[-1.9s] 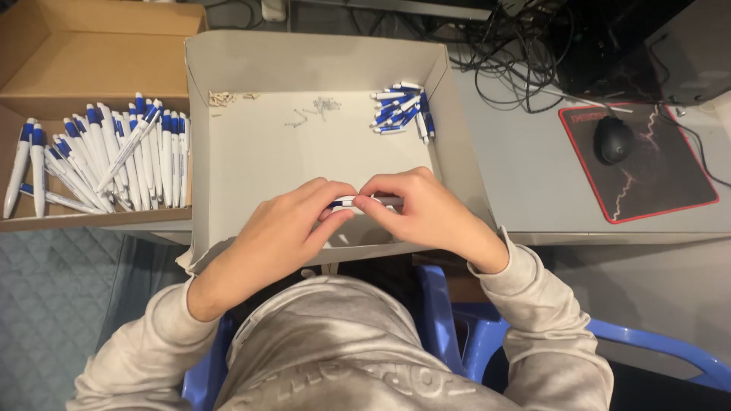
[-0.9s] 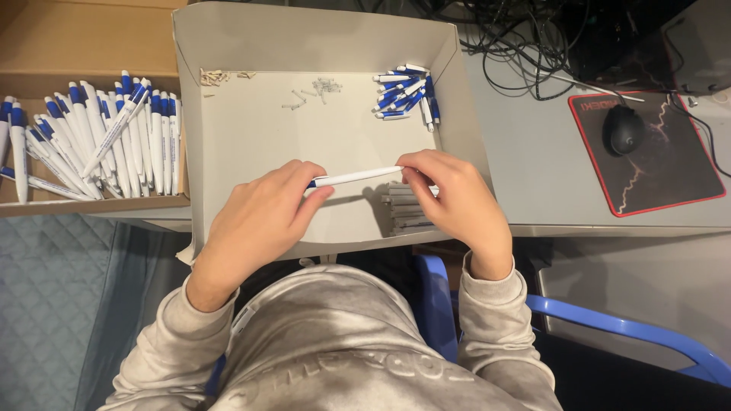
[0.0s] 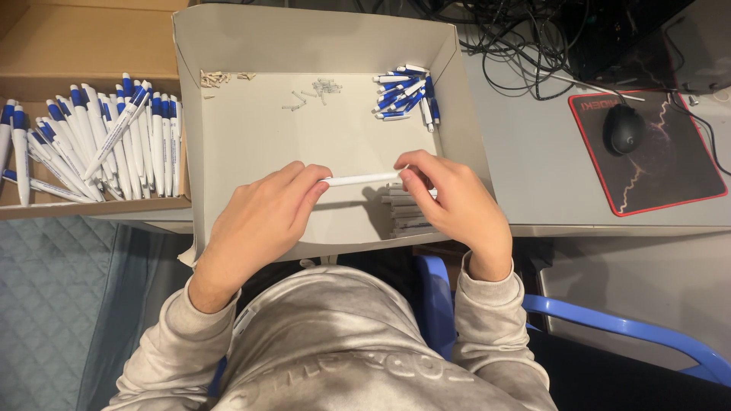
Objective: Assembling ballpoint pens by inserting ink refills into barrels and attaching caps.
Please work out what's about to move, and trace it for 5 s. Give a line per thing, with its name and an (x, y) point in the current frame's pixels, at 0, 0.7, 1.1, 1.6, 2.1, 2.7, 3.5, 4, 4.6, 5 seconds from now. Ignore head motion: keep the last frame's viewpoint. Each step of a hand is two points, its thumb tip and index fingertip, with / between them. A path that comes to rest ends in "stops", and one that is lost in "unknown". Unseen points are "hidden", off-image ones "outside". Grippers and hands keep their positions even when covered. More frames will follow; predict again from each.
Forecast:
left hand: (318, 184)/(327, 184) (327, 194)/(326, 181) (320, 189)/(327, 185) (324, 192)/(330, 184) (323, 191)/(330, 185) (330, 198)/(330, 186) (326, 192)/(330, 186) (323, 191)/(329, 188) (327, 199)/(330, 189) (323, 193)/(329, 191)
right hand: (408, 172)/(394, 170) (404, 179)/(390, 175) (400, 179)/(390, 177) (401, 182)/(392, 177) (397, 183)/(388, 177) (399, 183)/(390, 181) (397, 187)/(387, 182) stops

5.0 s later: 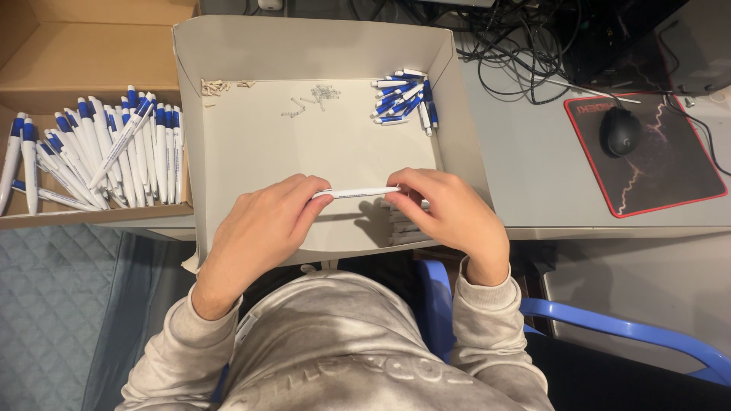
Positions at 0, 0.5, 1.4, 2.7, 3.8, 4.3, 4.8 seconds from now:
white pen with blue cap: (346, 193) (343, 195) (343, 195) (101, 127) (138, 150) stops
left hand: (322, 199)/(328, 197) (327, 207)/(330, 199) (328, 200)/(329, 185) (106, 100)/(75, 64) (253, 192)/(246, 187) (242, 236)/(243, 231) (241, 241)/(242, 246)
right hand: (393, 194)/(385, 190) (395, 192)/(388, 198) (395, 194)/(385, 203) (412, 199)/(405, 196) (413, 195)/(409, 193) (408, 192)/(403, 188) (407, 193)/(403, 190)

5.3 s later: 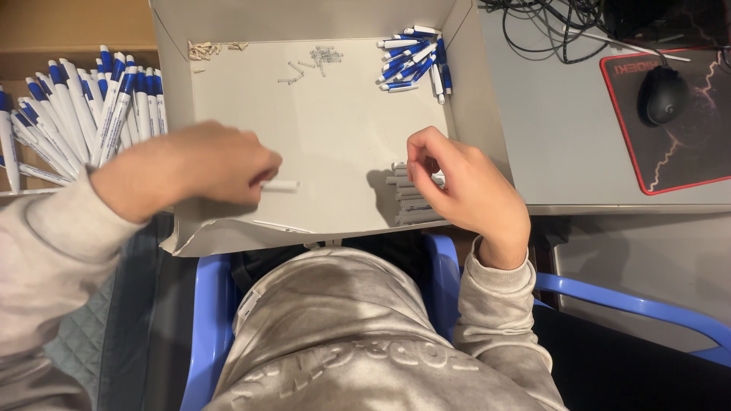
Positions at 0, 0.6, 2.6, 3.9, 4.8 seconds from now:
thin white ink refill: (270, 185) (285, 63) (405, 156) (330, 110) (314, 97)
white pen barrel: hidden hidden (423, 165) (342, 127) (358, 95)
left hand: (250, 192)/(245, 190) (272, 78)/(262, 69) (385, 158)/(372, 157) (314, 119)/(296, 119) (319, 107)/(310, 118)

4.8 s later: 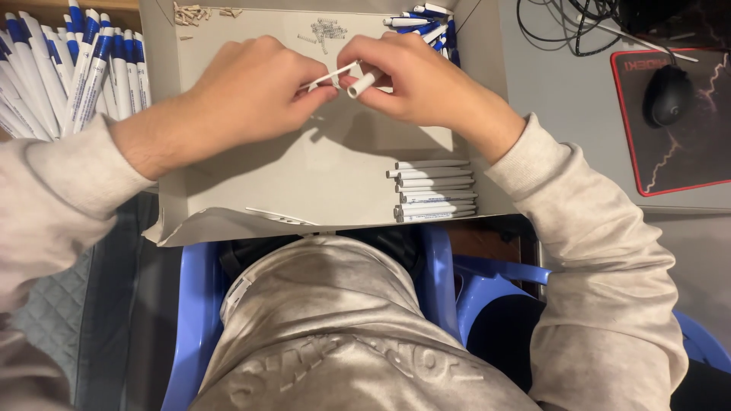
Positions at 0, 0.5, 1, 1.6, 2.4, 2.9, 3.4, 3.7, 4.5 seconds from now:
thin white ink refill: (324, 78) (321, 70) (322, 72) (322, 67) (312, 46) (322, 66) (334, 58) (341, 58) hidden
white pen barrel: (372, 78) (406, 49) (401, 55) (390, 74) (375, 43) (365, 70) (366, 78) (356, 76) (336, 109)
small metal spring: hidden (362, 48) (354, 53) (346, 66) (335, 39) hidden hidden hidden hidden
left hand: (328, 89)/(316, 100) (317, 77)/(295, 94) (317, 80)/(301, 97) (335, 79)/(332, 58) (316, 48)/(308, 42) (317, 70)/(317, 60) (331, 70)/(352, 37) (326, 59)/(348, 23) (347, 98)/(348, 97)
right hand: (354, 84)/(346, 77) (382, 39)/(381, 45) (375, 47)/(376, 49) (357, 70)/(364, 65) (360, 41)/(370, 52) (354, 76)/(348, 74) (351, 82)/(360, 80) (353, 79)/(378, 86) (390, 70)/(375, 56)

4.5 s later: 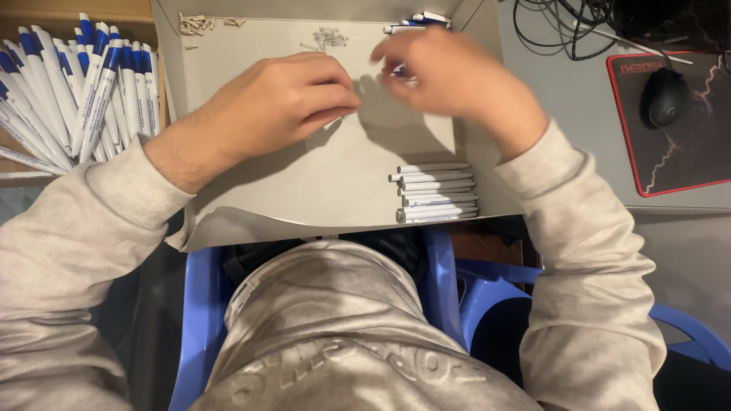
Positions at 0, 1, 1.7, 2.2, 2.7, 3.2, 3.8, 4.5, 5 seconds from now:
white pen barrel: (338, 115) (345, 105) (345, 100) (351, 128) (352, 135) (350, 133) (350, 134) (353, 138) (356, 137)
blue and white pen cap: hidden (400, 75) (385, 101) (384, 115) (383, 122) (382, 118) hidden hidden (380, 56)
small beige plastic click piece: hidden hidden hidden hidden hidden (300, 52) (360, 116) (361, 124) (362, 123)
left hand: (349, 105)/(350, 104) (342, 109)/(343, 88) (342, 94)/(345, 81) (204, 28)/(210, 25) (168, 34)/(181, 52) (294, 55)/(299, 51) (356, 114)/(362, 115) (350, 122)/(354, 130) (359, 132)/(357, 125)
right hand: (390, 77)/(376, 64) (404, 80)/(404, 79) (353, 120)/(343, 101) (349, 139)/(377, 140) (354, 143)/(389, 136) (352, 143)/(367, 144) (354, 143)/(354, 143) (361, 143)/(379, 143) (382, 57)/(355, 49)

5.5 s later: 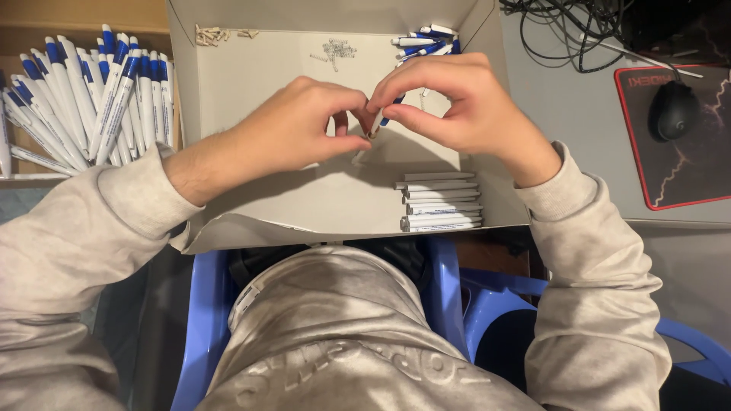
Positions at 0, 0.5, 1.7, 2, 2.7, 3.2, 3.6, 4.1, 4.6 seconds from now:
white pen barrel: (364, 146) (361, 150) (348, 164) (343, 158) (336, 155) (342, 162) (342, 163) stops
blue and white pen cap: (382, 115) (370, 127) (400, 159) (390, 157) (387, 154) (389, 159) (389, 161) (392, 164) (393, 166)
left hand: (369, 146)/(370, 138) (364, 143)/(361, 139) (355, 186)/(360, 151) (358, 168)/(348, 150) (347, 160)/(351, 152) (347, 172)/(353, 159) (344, 168)/(361, 153) (348, 171)/(364, 158) (346, 173)/(359, 164)
right hand: (381, 107)/(381, 106) (373, 126)/(368, 123) (395, 165)/(395, 154) (390, 156)/(389, 162) (407, 165)/(400, 147) (417, 162)/(401, 158) (416, 161)/(399, 162) (415, 162)/(413, 179) (417, 168)/(403, 165)

